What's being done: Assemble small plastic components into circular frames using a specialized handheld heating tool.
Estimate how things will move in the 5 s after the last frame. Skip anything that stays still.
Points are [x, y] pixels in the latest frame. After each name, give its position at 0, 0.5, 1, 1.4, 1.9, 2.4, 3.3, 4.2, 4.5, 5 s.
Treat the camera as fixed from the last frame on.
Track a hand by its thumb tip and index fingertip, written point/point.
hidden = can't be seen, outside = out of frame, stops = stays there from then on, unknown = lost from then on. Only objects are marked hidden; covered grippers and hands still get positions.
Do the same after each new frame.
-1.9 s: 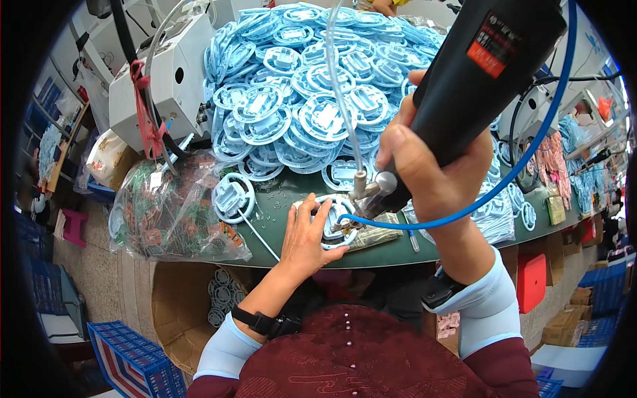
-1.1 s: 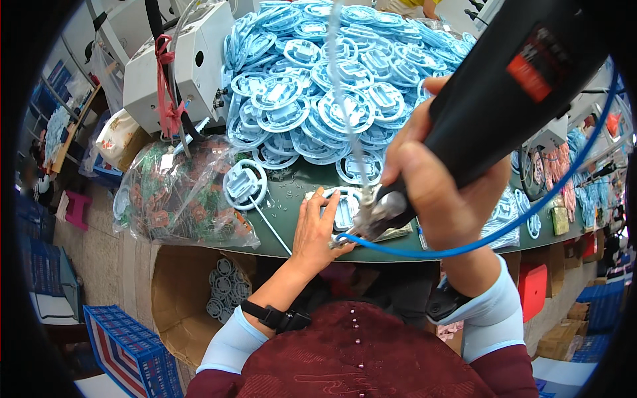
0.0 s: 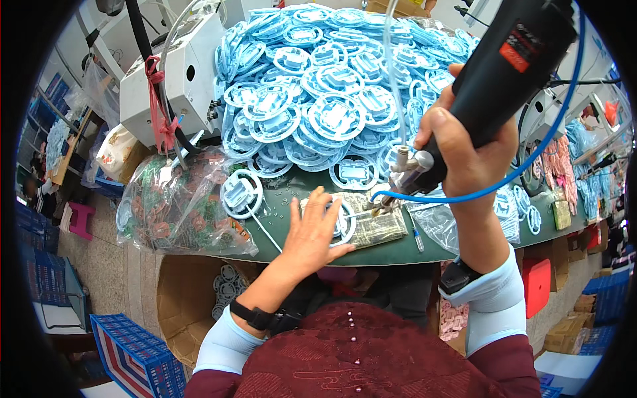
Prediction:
black electric screwdriver with blue hose: [485, 95] [443, 95] [477, 71] [444, 64] [442, 56] stops
blue toy steering wheel with rod: [331, 220] [333, 218] [328, 222] [332, 221] [314, 224] [333, 225] [216, 296] hidden hidden hidden
blue wheel frame with rod and circuit board: [482, 203] [482, 203] [482, 203] [482, 203] [482, 203] [482, 203] [485, 200] [486, 212] [502, 218] [360, 220]
left hand: [347, 246]/[341, 202] [353, 245]/[359, 224] [346, 251]/[347, 217] [335, 244]/[323, 200] [306, 240]/[301, 209] [325, 243]/[318, 211] [219, 297]/[216, 281] [363, 252]/[369, 236] [359, 248]/[364, 232] [342, 267]/[346, 256]
right hand: [438, 111]/[450, 66] [398, 118]/[415, 84] [429, 90]/[445, 54] [432, 104]/[455, 73] [383, 214]/[393, 212] [348, 222]/[352, 222] [473, 194]/[489, 184] [498, 208]/[505, 192] [528, 207]/[531, 188] [371, 206]/[361, 192]

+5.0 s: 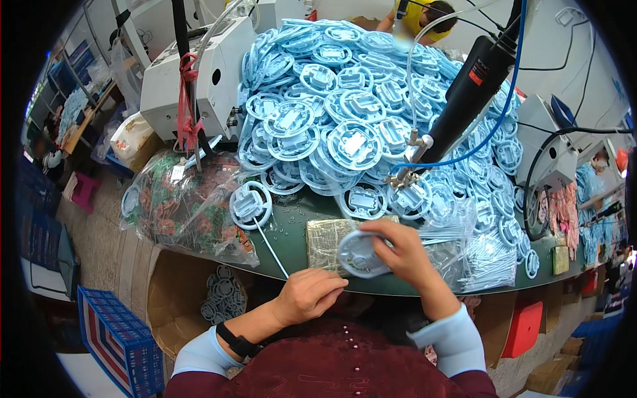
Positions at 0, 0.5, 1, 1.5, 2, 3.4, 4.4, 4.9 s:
black electric screwdriver with blue hose: [466, 101] [467, 98] [481, 80] [504, 101] [543, 123] [414, 114] [471, 139] [466, 167]
blue wheel frame with rod and circuit board: [364, 254] [353, 235] [353, 235] [353, 235] [353, 239] [345, 247] stops
left hand: [338, 292]/[344, 283] [268, 158]/[271, 135] [501, 107]/[492, 37] [350, 225]/[353, 205] [323, 244]/[327, 229] [341, 271]/[345, 230] [342, 254]/[339, 226] [346, 276]/[347, 231]
right hand: [376, 238]/[368, 224] [457, 144]/[463, 106] [412, 147]/[440, 112] [445, 128]/[465, 80] [515, 115]/[522, 83] [402, 136]/[422, 101] [451, 155]/[469, 110] [419, 186]/[444, 147]

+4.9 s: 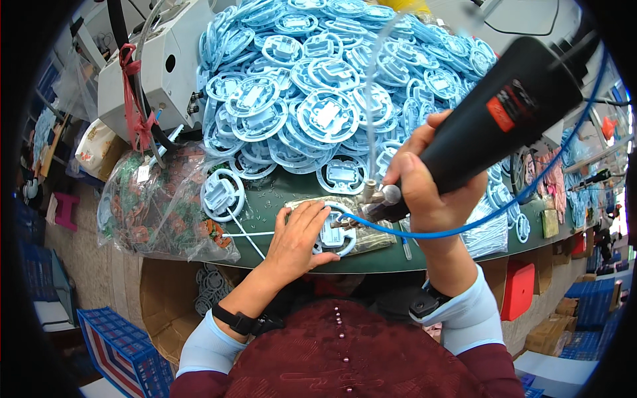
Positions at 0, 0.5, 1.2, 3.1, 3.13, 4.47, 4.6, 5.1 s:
black electric screwdriver with blue hose: [473, 134] [450, 93] [372, 107] [455, 212] [455, 211] [322, 111] [318, 112] [313, 140]
left hand: [332, 258]/[327, 210] [305, 225]/[304, 209] [329, 256]/[311, 219] [333, 260]/[330, 217] [333, 260]/[330, 217] [326, 256]/[302, 227] stops
right hand: [404, 157]/[430, 110] [390, 101]/[410, 29] [346, 136]/[369, 81] [397, 207]/[434, 133] [396, 207]/[433, 134] [329, 148]/[350, 75] [327, 150]/[347, 78] [315, 163]/[341, 104]

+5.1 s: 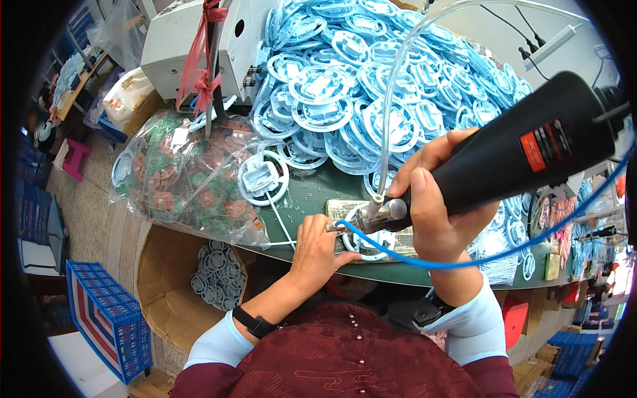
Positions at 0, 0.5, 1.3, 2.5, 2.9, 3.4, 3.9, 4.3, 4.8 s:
black electric screwdriver with blue hose: [488, 164] [487, 165] [541, 146] [534, 119] stops
blue wheel frame with rod and circuit board: [368, 233] [368, 233] [369, 224] [370, 227] [365, 233] [350, 227] [354, 230] [341, 207] [333, 217]
blue wheel cover half: hidden hidden hidden hidden hidden hidden hidden [373, 215] [369, 181]
left hand: [355, 256]/[343, 230] [353, 254]/[343, 229] [370, 246]/[364, 209] [373, 247]/[358, 198] [363, 255]/[356, 212] [342, 248]/[350, 211] [343, 252]/[356, 219] [334, 231]/[336, 189] [317, 228]/[325, 193]
right hand: [414, 171]/[454, 125] [400, 175]/[434, 133] [502, 143]/[525, 121] [381, 261]/[385, 254] [376, 258]/[378, 261] [371, 237]/[366, 232] [371, 242]/[368, 240] [389, 229]/[386, 227] [386, 202]/[376, 201]

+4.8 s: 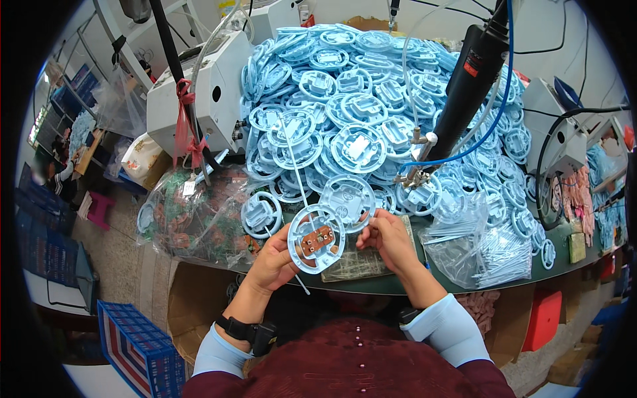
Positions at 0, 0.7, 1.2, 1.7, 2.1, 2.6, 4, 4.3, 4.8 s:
black electric screwdriver with blue hose: [463, 98] [463, 98] [463, 98] [463, 98] [463, 98] [460, 92] [456, 94] [449, 130] [426, 131]
blue wheel frame with rod and circuit board: [317, 239] [329, 268] [348, 221] [356, 244] [316, 218] [313, 211] stops
blue wheel cover half: [347, 203] [304, 189] stops
blue toy steering wheel with rod: hidden [503, 207] [502, 210] [469, 267] [389, 252] [340, 264] [340, 264] [340, 264] [357, 247]
left hand: [301, 249]/[309, 219] [318, 273]/[331, 253] [348, 212]/[346, 204] [353, 237]/[348, 218] [309, 214]/[305, 195] [310, 222]/[303, 194] [479, 113]/[464, 16] [443, 131]/[407, 13] [360, 262]/[354, 228]
right hand: [370, 219]/[361, 219] [423, 234]/[423, 225] [493, 206]/[501, 200] [469, 283]/[487, 265] [391, 275]/[383, 267] [457, 146]/[461, 105] [395, 148]/[428, 107] [412, 143]/[439, 100] [415, 137]/[431, 99]

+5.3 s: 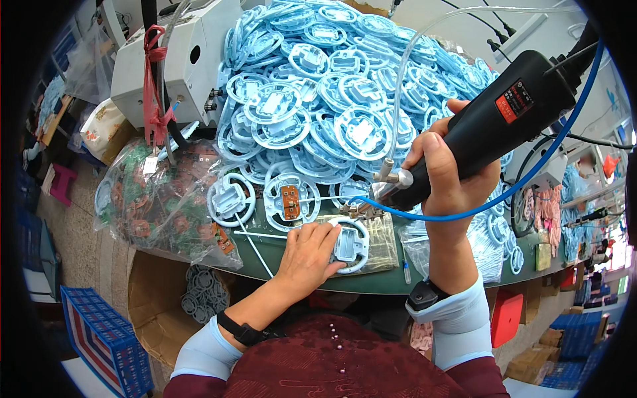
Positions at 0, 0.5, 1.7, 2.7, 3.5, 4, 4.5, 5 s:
black electric screwdriver with blue hose: [476, 134] [480, 146] [450, 136] [442, 177] [494, 147] [438, 158] [448, 181] [434, 174]
left hand: [338, 266]/[339, 229] [340, 266]/[340, 229] [333, 270]/[324, 229] [335, 269]/[332, 222] [323, 261]/[317, 228] [330, 267]/[325, 251] [318, 251]/[334, 242] [317, 249]/[326, 243]
right hand: [429, 134]/[449, 102] [427, 146]/[451, 117] [405, 143]/[425, 105] [413, 179]/[432, 119] [470, 144]/[477, 76] [407, 165]/[428, 107] [401, 187]/[436, 130] [371, 188]/[397, 143]

